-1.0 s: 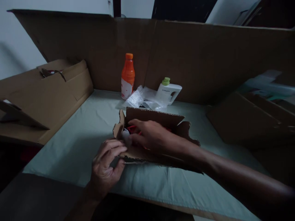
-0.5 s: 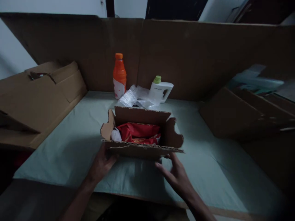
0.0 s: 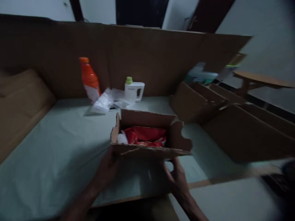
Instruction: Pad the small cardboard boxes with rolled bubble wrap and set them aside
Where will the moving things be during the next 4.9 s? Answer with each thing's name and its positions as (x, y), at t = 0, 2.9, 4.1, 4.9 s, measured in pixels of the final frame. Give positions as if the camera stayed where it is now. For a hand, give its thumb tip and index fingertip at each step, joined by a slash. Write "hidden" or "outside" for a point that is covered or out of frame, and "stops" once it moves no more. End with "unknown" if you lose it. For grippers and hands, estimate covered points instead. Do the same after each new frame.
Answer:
small cardboard box with red pouch: (148, 139) hidden (189, 103) (189, 103)
small cardboard box with white carton: (21, 104) (45, 140) (67, 148) (98, 133)
left hand: (121, 155)/(122, 151) (22, 163)/(28, 162) (79, 171)/(81, 158) (88, 155)/(83, 148)
right hand: (162, 159)/(163, 155) (132, 163)/(129, 153) (110, 179)/(107, 150) (122, 156)/(123, 140)

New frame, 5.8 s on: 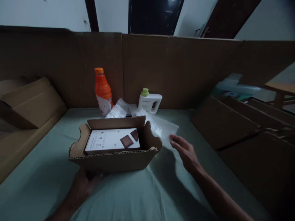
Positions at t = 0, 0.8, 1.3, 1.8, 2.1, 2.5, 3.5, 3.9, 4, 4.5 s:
small cardboard box with white carton: (114, 146) (123, 148) (122, 145) (111, 149) (108, 149) (116, 146) (130, 128) stops
bubble wrap strip: (117, 111) (116, 115) (119, 108) (164, 141) (164, 140) (167, 143) (153, 189) (144, 215) (145, 215) (143, 212)
bubble wrap strip: (159, 126) (173, 144) stops
left hand: (101, 171)/(96, 162) (97, 172)/(94, 157) (98, 171)/(94, 156) (97, 172)/(93, 162) (97, 172)/(92, 163) (103, 165)/(99, 159) outside/(142, 208) outside outside/(132, 215) outside/(129, 220)
right hand: (170, 139)/(168, 135) (122, 110)/(115, 107) (129, 103)/(128, 103) (201, 146)/(200, 142) (185, 160)/(180, 155) (147, 163)/(145, 153) unknown

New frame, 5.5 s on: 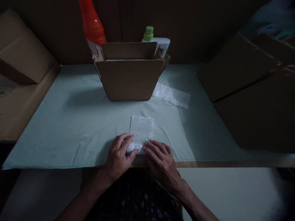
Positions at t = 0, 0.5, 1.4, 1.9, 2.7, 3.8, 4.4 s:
small cardboard box with white carton: (130, 72) (130, 72) (130, 72) (130, 72) (130, 72) (130, 72) (125, 114)
bubble wrap strip: (141, 135) (141, 139) (141, 142) (141, 154) (147, 154) (238, 110) (155, 101)
left hand: (134, 147)/(134, 137) (133, 149)/(136, 140) (132, 143)/(131, 132) (143, 159)/(146, 153) (141, 154)/(146, 146) (87, 133)/(69, 117) (106, 132)/(90, 116)
right hand: (148, 154)/(143, 150) (152, 157)/(149, 149) (151, 148)/(146, 142) (149, 159)/(138, 157) (154, 148)/(151, 144) (257, 118)/(260, 109) (160, 96)/(158, 94)

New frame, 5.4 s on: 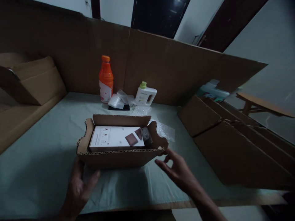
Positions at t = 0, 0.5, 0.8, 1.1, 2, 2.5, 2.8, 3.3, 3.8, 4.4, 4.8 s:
small cardboard box with white carton: (121, 144) (145, 137) (122, 146) (108, 147) (117, 147) (118, 140) (169, 135) (178, 121) (182, 116) (189, 117) (186, 114)
left hand: (100, 167)/(89, 147) (125, 154)/(118, 138) (105, 162)/(98, 146) (94, 167)/(85, 151) (94, 171)/(88, 161) (106, 162)/(96, 148) (150, 141)/(146, 130) unknown
right hand: (158, 156)/(157, 150) (162, 156)/(163, 148) (151, 172)/(150, 153) (150, 143)/(146, 134) (135, 115)/(134, 113) (158, 147)/(147, 140) (199, 154)/(185, 145) (184, 148)/(187, 138) unknown

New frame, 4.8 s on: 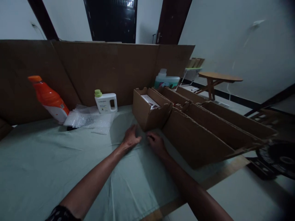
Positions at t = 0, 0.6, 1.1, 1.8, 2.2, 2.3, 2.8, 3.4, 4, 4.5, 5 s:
small cardboard box with snack packets: outside outside outside outside outside outside outside (45, 143) (48, 143) (22, 151) (22, 151)
bubble wrap strip: (88, 120) (88, 120) (88, 120) (88, 120) (88, 120) (88, 120) (88, 120) (98, 120) (106, 122) (99, 215) (90, 195)
left hand: (141, 137)/(138, 123) (141, 150)/(141, 137) outside/(113, 208) outside outside outside outside (42, 169)/(29, 162) (40, 168)/(29, 159) outside/(94, 194) outside/(72, 203)
right hand: (149, 137)/(144, 136) (146, 138)/(142, 138) (124, 152)/(124, 143) outside/(16, 220) (47, 183)/(40, 174) (59, 163)/(60, 153) (66, 164)/(69, 157) (96, 118)/(97, 117) (112, 119)/(114, 120) (87, 211)/(86, 216) (92, 159)/(85, 151)

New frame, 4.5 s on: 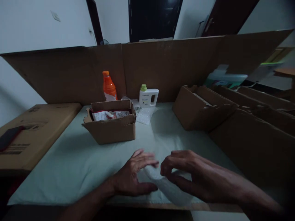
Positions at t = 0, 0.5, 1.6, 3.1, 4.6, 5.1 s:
bubble wrap strip: (166, 183) (140, 170) (146, 158) (144, 169) (144, 175) (122, 106)
left hand: (153, 187)/(157, 167) (130, 183)/(127, 170) (135, 178)/(143, 174) (135, 172)/(137, 163) (116, 153)/(112, 137) (95, 136)/(98, 133)
right hand: (169, 173)/(165, 178) (142, 143)/(136, 135) (149, 184)/(146, 176) (150, 181)/(146, 173) (147, 178)/(147, 177) (121, 107)/(121, 108)

